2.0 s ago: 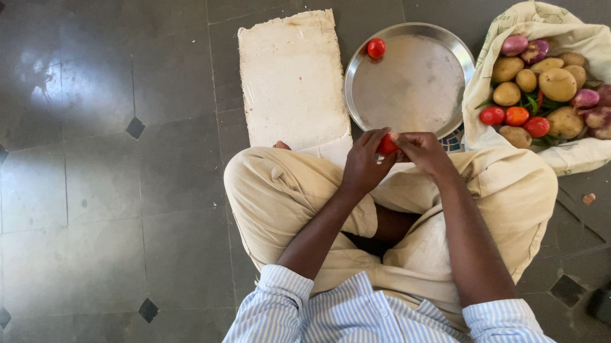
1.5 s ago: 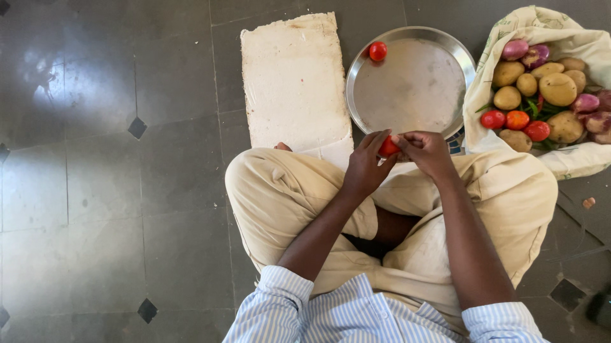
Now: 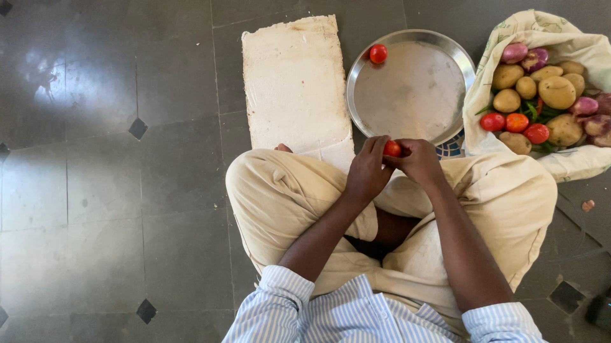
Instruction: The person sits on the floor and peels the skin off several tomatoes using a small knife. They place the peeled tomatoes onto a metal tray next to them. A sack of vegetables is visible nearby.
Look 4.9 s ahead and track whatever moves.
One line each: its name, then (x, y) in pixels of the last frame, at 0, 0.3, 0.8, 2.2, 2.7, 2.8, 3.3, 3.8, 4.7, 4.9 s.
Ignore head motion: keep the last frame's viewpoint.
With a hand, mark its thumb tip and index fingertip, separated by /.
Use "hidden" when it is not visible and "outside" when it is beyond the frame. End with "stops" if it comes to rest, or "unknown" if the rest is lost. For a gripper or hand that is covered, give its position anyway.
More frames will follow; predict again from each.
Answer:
red tomato: (391, 149) (389, 147) (386, 146) (386, 143) (380, 142) (381, 142) (383, 141) stops
left hand: (392, 161)/(387, 135) (390, 162)/(384, 133) (392, 164)/(382, 132) (390, 152)/(383, 132) (385, 148)/(380, 139) (386, 148)/(380, 140) (390, 150)/(383, 137) (386, 150)/(383, 138) (382, 149)/(381, 143) (381, 149)/(382, 142)
right hand: (384, 159)/(390, 149) (380, 155)/(387, 140) (381, 155)/(389, 132) (386, 157)/(386, 126) stops

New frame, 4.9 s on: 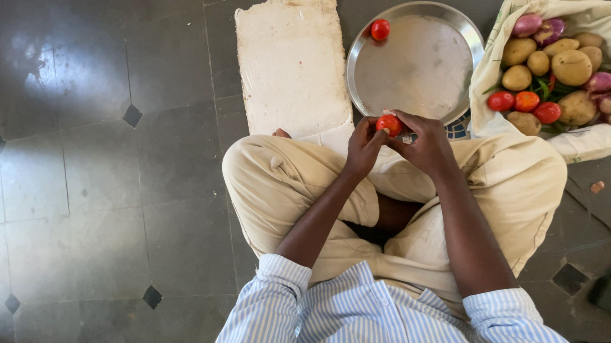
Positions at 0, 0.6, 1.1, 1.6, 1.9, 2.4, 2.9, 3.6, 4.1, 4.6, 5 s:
left hand: (384, 130)/(385, 123) (380, 129)/(383, 125) (396, 131)/(388, 119) (395, 129)/(387, 120) (398, 129)/(389, 120) (396, 128)/(389, 116) (397, 131)/(382, 109) (397, 136)/(382, 111) (379, 122)/(379, 125) (380, 122)/(384, 130) (371, 119)/(382, 126)
right hand: (382, 140)/(388, 108) (381, 141)/(386, 110) (387, 135)/(390, 107) (384, 139)/(386, 108) (386, 137)/(386, 108) (384, 135)/(389, 107) (390, 139)/(388, 104) (393, 127)/(388, 109) (383, 140)/(386, 111) (385, 138)/(385, 111) (391, 129)/(389, 113)

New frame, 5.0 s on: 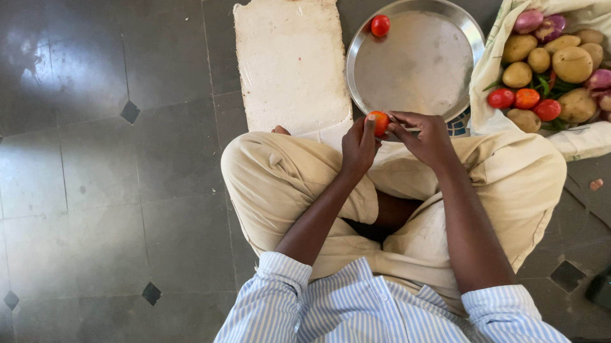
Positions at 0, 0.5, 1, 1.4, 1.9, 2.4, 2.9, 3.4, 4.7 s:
red tomato: (377, 123) (380, 123) (367, 99) (368, 9) stops
red tomato: (500, 98) (500, 98) (500, 98) (500, 98) (500, 98) (500, 98) (500, 98) (505, 70) (394, 107)
small knife: (409, 131) (403, 131) (388, 105) (389, 106) (390, 106) hidden hidden hidden (422, 110)
left hand: (370, 116)/(381, 124) (366, 116)/(381, 124) (360, 115)/(382, 124) (378, 87)/(369, 78) (376, 67)/(373, 44) (393, 83)/(383, 65) (388, 138)/(386, 122) (388, 142)/(381, 128) (406, 120)/(388, 95)
right hand: (390, 126)/(388, 111) (383, 134)/(385, 109) (387, 102)/(383, 95) (388, 92)/(383, 90) (397, 99)/(394, 98) (464, 62)/(472, 68) (502, 81)/(529, 65) (498, 77)/(531, 63) (428, 99)/(423, 86)

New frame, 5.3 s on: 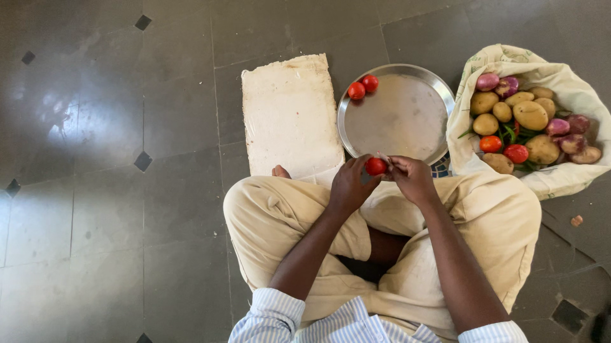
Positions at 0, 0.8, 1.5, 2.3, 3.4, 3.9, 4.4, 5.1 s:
right hand: (389, 167)/(384, 158) (387, 168)/(382, 161) (386, 171)/(380, 164) (386, 173)/(380, 165) (386, 175)/(378, 166) (386, 171)/(380, 164) (378, 177)/(373, 166) (379, 175)/(376, 174)

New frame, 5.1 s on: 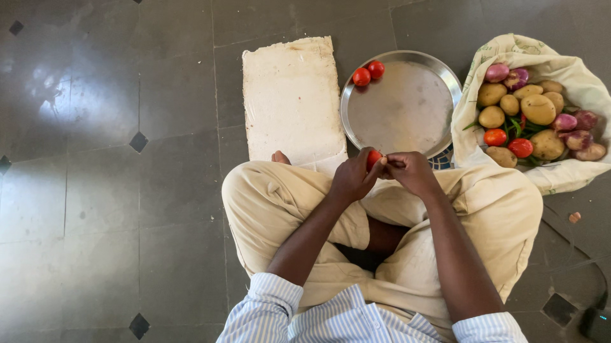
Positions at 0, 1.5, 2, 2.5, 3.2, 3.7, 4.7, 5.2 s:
right hand: (384, 165)/(380, 164) (383, 174)/(381, 171) (380, 173)/(377, 166) (375, 177)/(376, 164) (378, 170)/(378, 159) stops

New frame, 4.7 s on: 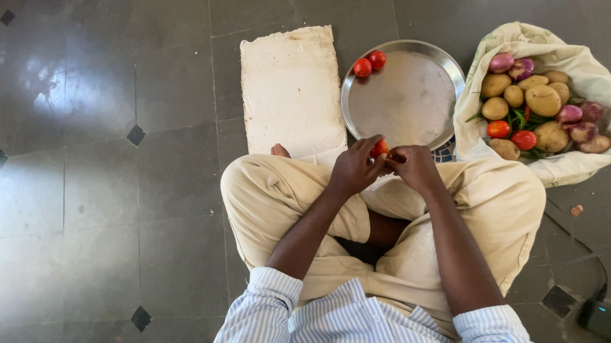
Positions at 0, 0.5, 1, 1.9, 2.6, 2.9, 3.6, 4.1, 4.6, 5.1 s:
right hand: (385, 161)/(385, 156) (383, 164)/(384, 157) (383, 162)/(382, 160) (383, 165)/(387, 157) (386, 164)/(388, 161) (385, 168)/(391, 162) (385, 169)/(391, 161) (387, 165)/(390, 157) (401, 139)/(402, 136) (398, 140)/(399, 139)

